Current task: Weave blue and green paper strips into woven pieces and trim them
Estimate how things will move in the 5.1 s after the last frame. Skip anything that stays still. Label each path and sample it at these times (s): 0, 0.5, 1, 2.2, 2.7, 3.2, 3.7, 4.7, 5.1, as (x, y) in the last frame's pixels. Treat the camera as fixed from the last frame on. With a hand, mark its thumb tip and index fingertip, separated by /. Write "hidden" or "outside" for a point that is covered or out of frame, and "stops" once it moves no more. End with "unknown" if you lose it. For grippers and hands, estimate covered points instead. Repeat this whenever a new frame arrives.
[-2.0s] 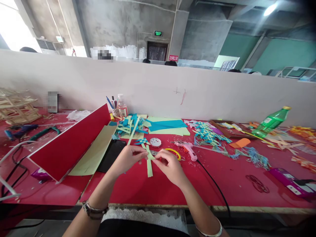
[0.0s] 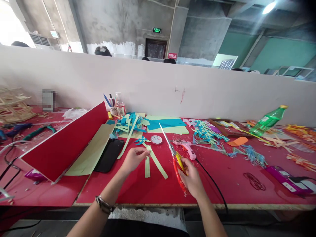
light green paper strip: (157, 163) (154, 164) (153, 160) (152, 161) (152, 161) (143, 158) (149, 169) (146, 148) (154, 137)
red and yellow scissors: (176, 160) (159, 160) hidden (161, 171) (161, 172) (180, 168) (185, 166) stops
left hand: (150, 151)/(150, 158) (143, 141)/(141, 151) (142, 137)/(142, 145) (144, 139)/(142, 146) (144, 140)/(143, 147) (135, 146)/(134, 155) (141, 156)/(140, 164) (131, 140)/(129, 140) (150, 144)/(148, 145)
right hand: (177, 168)/(177, 161) (159, 164)/(152, 164) unknown

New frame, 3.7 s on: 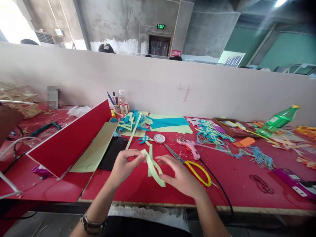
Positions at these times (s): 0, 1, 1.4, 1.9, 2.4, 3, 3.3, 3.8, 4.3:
light green paper strip: (153, 169) (150, 147) (157, 136) (166, 137) (169, 146) (156, 137) (154, 142) (158, 135) (150, 142)
left hand: (145, 155)/(144, 164) (135, 138)/(132, 138) (154, 143)/(152, 144) (155, 148)/(156, 145) (149, 146)/(150, 147) (148, 141)/(151, 139) (148, 138)/(149, 140) (146, 135)/(144, 131) (153, 139)/(154, 139)
right hand: (163, 171)/(158, 158) (158, 148)/(147, 143) (158, 141)/(154, 137) (163, 139)/(159, 141) (166, 146)/(162, 144) (159, 145)/(161, 153) (159, 144)/(161, 155) (158, 145)/(154, 150) (153, 151)/(150, 154)

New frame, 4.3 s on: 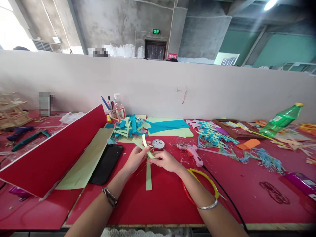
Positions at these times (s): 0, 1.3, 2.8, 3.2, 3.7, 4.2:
left hand: (150, 147)/(152, 146) (149, 147)/(151, 151) (148, 147)/(148, 147) (150, 149)/(151, 149) (143, 143)/(148, 143) (148, 147)/(149, 148)
right hand: (150, 160)/(148, 163) (152, 157)/(154, 167) (154, 152)/(153, 157) (154, 151)/(151, 159) stops

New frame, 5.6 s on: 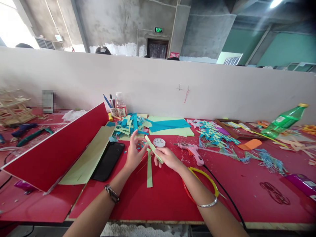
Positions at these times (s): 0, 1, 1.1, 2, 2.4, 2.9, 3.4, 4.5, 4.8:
left hand: (147, 145)/(138, 130) (145, 142)/(143, 144) (145, 142)/(142, 144) (149, 144)/(149, 147) (149, 144)/(148, 147) (148, 144)/(148, 146) (148, 144)/(148, 145) (147, 143)/(147, 151) (146, 142)/(147, 150)
right hand: (154, 150)/(150, 156) (153, 152)/(151, 159) (152, 153)/(150, 160) (151, 157)/(149, 151) (151, 159)/(151, 143) (152, 153)/(149, 148) (153, 150)/(151, 153) (152, 154)/(155, 159) (153, 151)/(153, 159)

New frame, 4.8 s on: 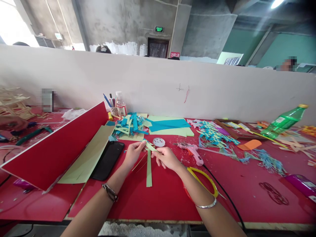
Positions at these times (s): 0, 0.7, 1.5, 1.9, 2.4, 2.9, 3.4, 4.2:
light green paper strip: (151, 147) (150, 146) (148, 141) (147, 139) (150, 138) (167, 147) (143, 172) hidden
left hand: (146, 141)/(146, 150) (143, 139)/(143, 148) (136, 137)/(138, 140) (132, 136)/(133, 137) (134, 137)/(135, 138) (152, 152)/(147, 141) (141, 158)/(142, 141) (150, 164)/(154, 158)
right hand: (153, 151)/(152, 158) (152, 152)/(152, 156) (158, 144)/(158, 149) (163, 140)/(162, 143) (168, 139)/(166, 142) (184, 138)/(183, 142) (154, 153)/(154, 156) (162, 129)/(163, 128)

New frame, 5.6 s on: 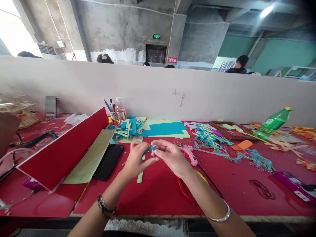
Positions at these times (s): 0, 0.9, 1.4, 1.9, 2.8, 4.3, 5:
blue paper strip: (152, 150) (155, 155) (151, 163) (148, 166) (154, 162) (153, 158) (154, 159)
left hand: (157, 156)/(153, 153) (151, 162)/(150, 169) (146, 165)/(144, 173) (149, 168)/(149, 171) (147, 162)/(146, 168) (137, 160)/(138, 163) (135, 164)/(137, 167)
right hand: (155, 151)/(152, 144) (161, 146)/(159, 150) (157, 159)/(157, 162) (150, 164)/(151, 167) (152, 163)/(154, 164) (169, 156)/(171, 160) (173, 153)/(172, 159)

